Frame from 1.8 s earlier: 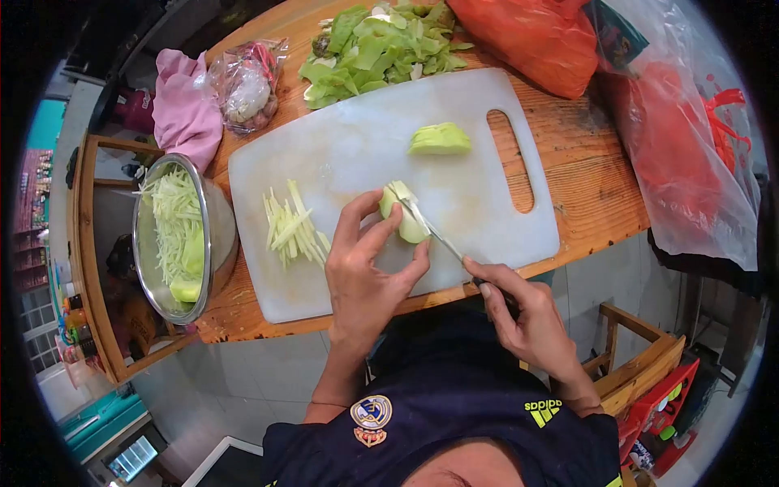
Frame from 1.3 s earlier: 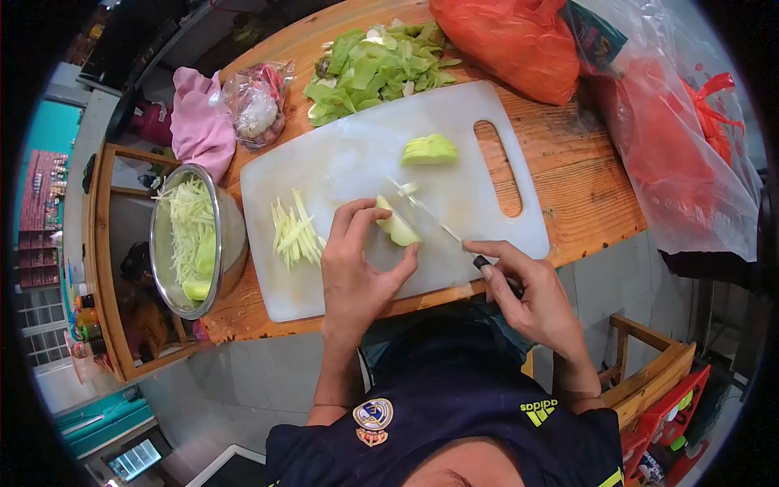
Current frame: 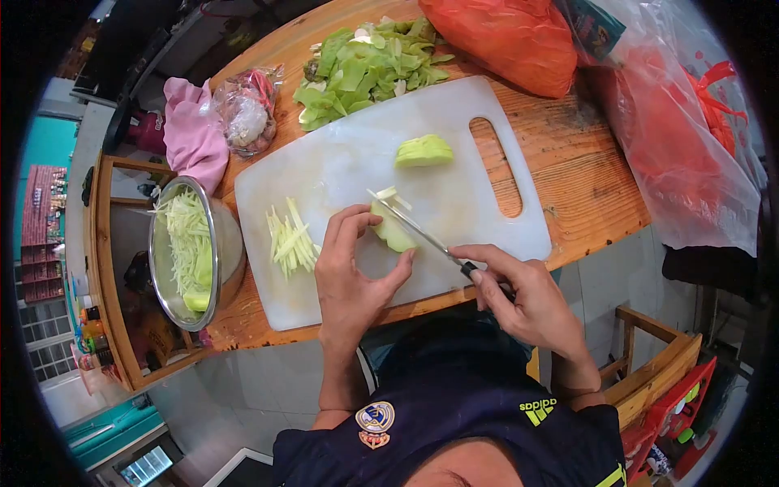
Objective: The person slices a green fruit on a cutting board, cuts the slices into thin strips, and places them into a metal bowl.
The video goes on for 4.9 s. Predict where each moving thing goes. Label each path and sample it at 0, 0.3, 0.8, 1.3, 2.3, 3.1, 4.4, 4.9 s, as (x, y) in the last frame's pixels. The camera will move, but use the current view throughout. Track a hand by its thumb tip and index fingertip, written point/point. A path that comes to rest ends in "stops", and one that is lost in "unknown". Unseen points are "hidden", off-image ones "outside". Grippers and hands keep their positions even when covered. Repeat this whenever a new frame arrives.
black-handled kitchen knife: (436, 243) (443, 232) (438, 249) (441, 247) (434, 245) (422, 258) (429, 254) (444, 230)
left hand: (406, 252)/(377, 220) (406, 252)/(375, 217) (422, 255)/(358, 179) (423, 251)/(360, 169) (403, 258)/(373, 210) (404, 255)/(375, 213) (401, 255)/(376, 216) (401, 253)/(368, 212)
right hand: (477, 278)/(457, 252) (479, 267)/(460, 242) (479, 280)/(462, 252) (479, 285)/(463, 250) (468, 289)/(448, 252) (459, 300)/(433, 267) (456, 289)/(446, 276) (473, 259)/(465, 239)

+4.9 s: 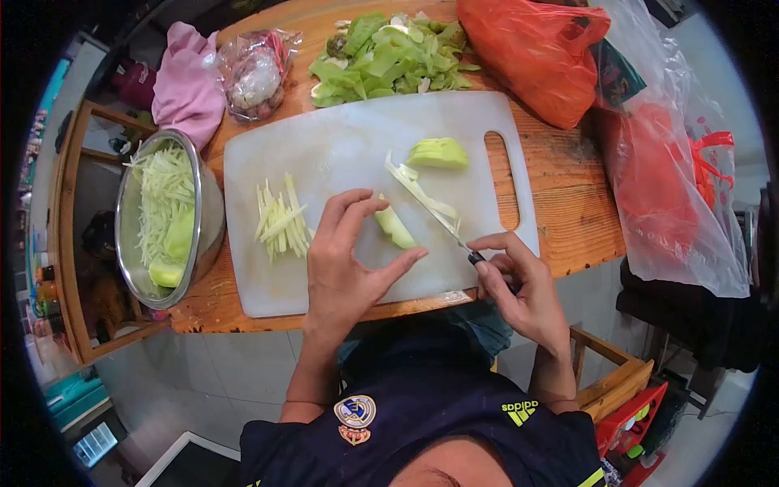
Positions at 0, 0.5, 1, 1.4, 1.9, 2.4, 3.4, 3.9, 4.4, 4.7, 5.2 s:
black-handled kitchen knife: (453, 234) (405, 233) (357, 256) (361, 261) (431, 275) (509, 245) (411, 260) (467, 288) (351, 269) (334, 251) (339, 248)
peeled green fruit wedge: (393, 225) (390, 223) (390, 223) (390, 223) (390, 223) (404, 230) (308, 286) (285, 277) (267, 298) (259, 292) (302, 293)
left hand: (406, 250)/(382, 203) (357, 240)/(360, 193) (302, 251)/(293, 220) (314, 261)/(307, 233) (301, 225)/(289, 209) (379, 244)/(415, 219) (303, 302)/(305, 277) (283, 293)/(282, 268) (269, 308)/(260, 286) (262, 305)/(250, 283) (302, 308)/(298, 287)
right hand: (478, 266)/(472, 245) (427, 264)/(433, 226) (390, 282)/(381, 247) (397, 287)/(385, 256) (471, 303)/(477, 275) (528, 289)/(535, 268) (440, 296)/(436, 271) (472, 333)/(482, 311) (375, 307)/(366, 284) (358, 288)/(348, 264) (373, 286)/(365, 260)

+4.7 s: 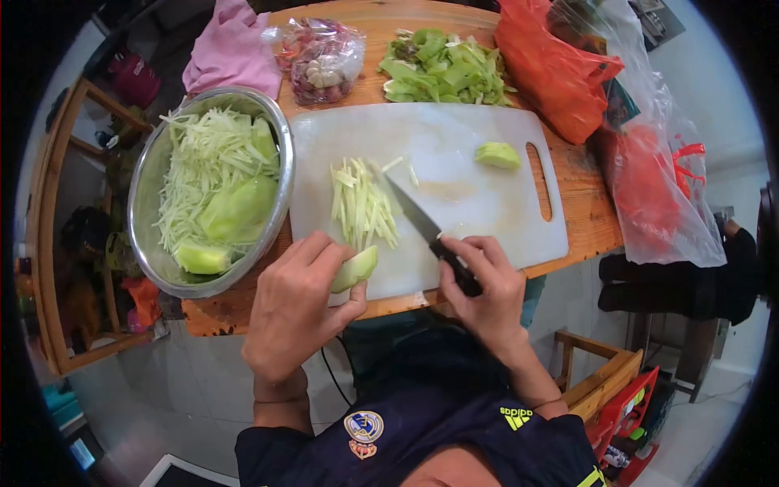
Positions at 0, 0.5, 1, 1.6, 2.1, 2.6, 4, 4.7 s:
black-handled kitchen knife: (428, 229) (438, 225) (474, 210) (500, 220) (486, 228) (516, 220) (501, 234) (501, 243)
peeled green fruit wedge: (354, 269) (401, 268) (389, 248) (460, 245) (458, 241) (458, 241) (485, 210) (475, 209)
left hand: (352, 285)/(346, 258) (399, 286)/(397, 263) (390, 266)/(384, 237) (447, 264)/(457, 237) (412, 204)/(434, 186) (424, 266)/(424, 245) (481, 242)/(473, 212) (474, 240)/(467, 214)
right hand: (448, 265)/(449, 238) (467, 261)/(463, 235) (497, 245)/(497, 222) (520, 255)/(521, 228) (508, 259)/(503, 234) (540, 246)/(537, 238) (525, 268)/(516, 240) (522, 269)/(513, 243)

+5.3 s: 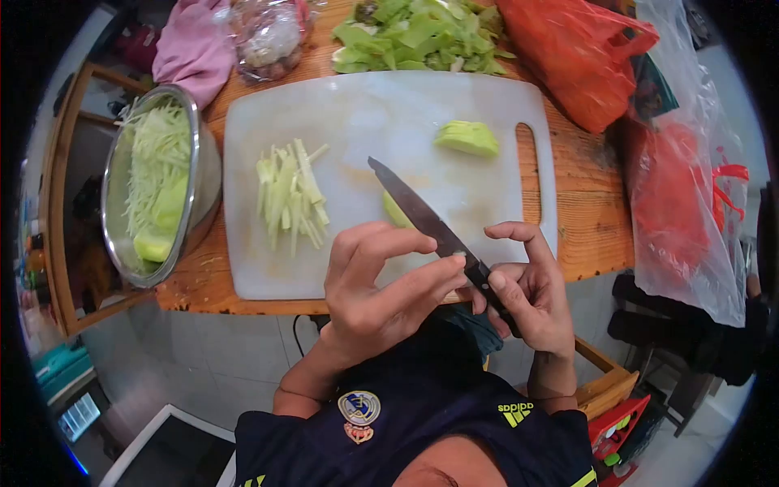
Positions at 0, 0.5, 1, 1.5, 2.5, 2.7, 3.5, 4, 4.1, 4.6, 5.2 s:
black-handled kitchen knife: (444, 239) (424, 211) (445, 237) (454, 241) (432, 234) (450, 257) (458, 260) (461, 257) (458, 256) (449, 254) (448, 251)
peeled green fruit wedge: (397, 211) (397, 211) (410, 215) stops
left hand: (445, 276)/(453, 259) (299, 229)/(300, 211) (413, 251)/(401, 209) (415, 245)/(406, 211) stops
right hand: (491, 273)/(488, 229) (462, 261)/(452, 220) (480, 288)/(466, 242) (490, 298)/(473, 246) (465, 299)/(446, 239) (487, 318)/(471, 269) (496, 316)/(479, 267) (498, 318)/(484, 268) (495, 316)/(479, 265) (488, 320)/(468, 263) (480, 309)/(464, 258)

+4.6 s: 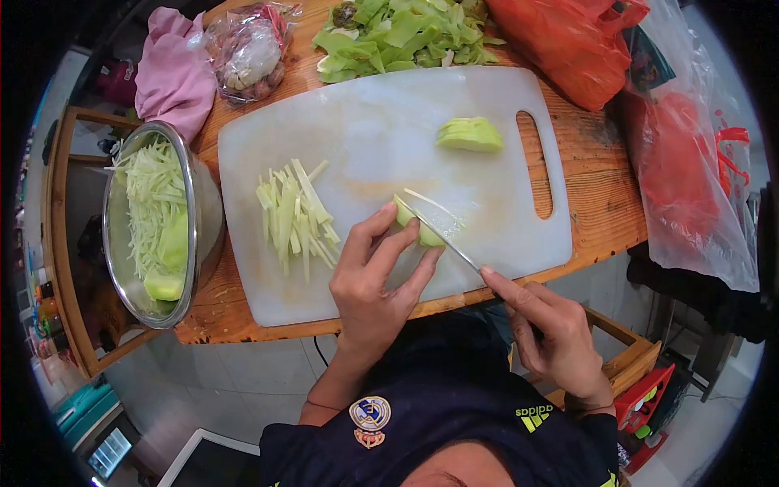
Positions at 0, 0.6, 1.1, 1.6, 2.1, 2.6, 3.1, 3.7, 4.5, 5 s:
black-handled kitchen knife: (465, 258) (463, 254) (474, 260) (462, 257) (475, 267) (483, 258) (465, 261) (467, 267) (498, 228) (545, 256)
left hand: (429, 253)/(414, 223) (428, 251)/(412, 223) (427, 251)/(411, 222) (426, 253)/(412, 226) (425, 253)/(411, 226) (425, 249)/(412, 224) (423, 253)/(409, 230) (423, 252)/(410, 227) (465, 261)/(503, 241) (465, 254)/(474, 214)
right hand: (511, 318)/(486, 267) (502, 307)/(481, 261) (517, 310)/(496, 267) (506, 315)/(480, 265) (509, 304)/(490, 267) (522, 299)/(504, 261) (507, 310)/(482, 263) (504, 301)/(480, 264) (522, 271)/(540, 253) (565, 290)/(587, 283)

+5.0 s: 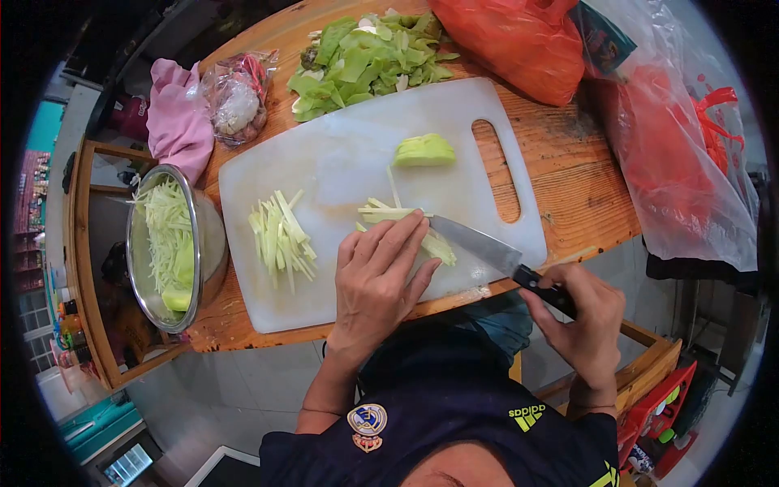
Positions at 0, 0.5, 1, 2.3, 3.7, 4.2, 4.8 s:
black-handled kitchen knife: (502, 258) (419, 234) (559, 214) (460, 272) (407, 261) (405, 263) (415, 269)
peeled green fruit wedge: (362, 228) (362, 228) (362, 228) (377, 241) stops
left hand: (426, 263)/(426, 225) (341, 235)/(331, 219) (351, 255)/(345, 234) (378, 264)/(367, 244) stops
right hand: (528, 291)/(548, 282) (461, 277)/(472, 230) (562, 254)/(572, 237) (481, 298)/(462, 257) (458, 313)/(417, 262) (455, 317)/(411, 263) (456, 317)/(422, 267)

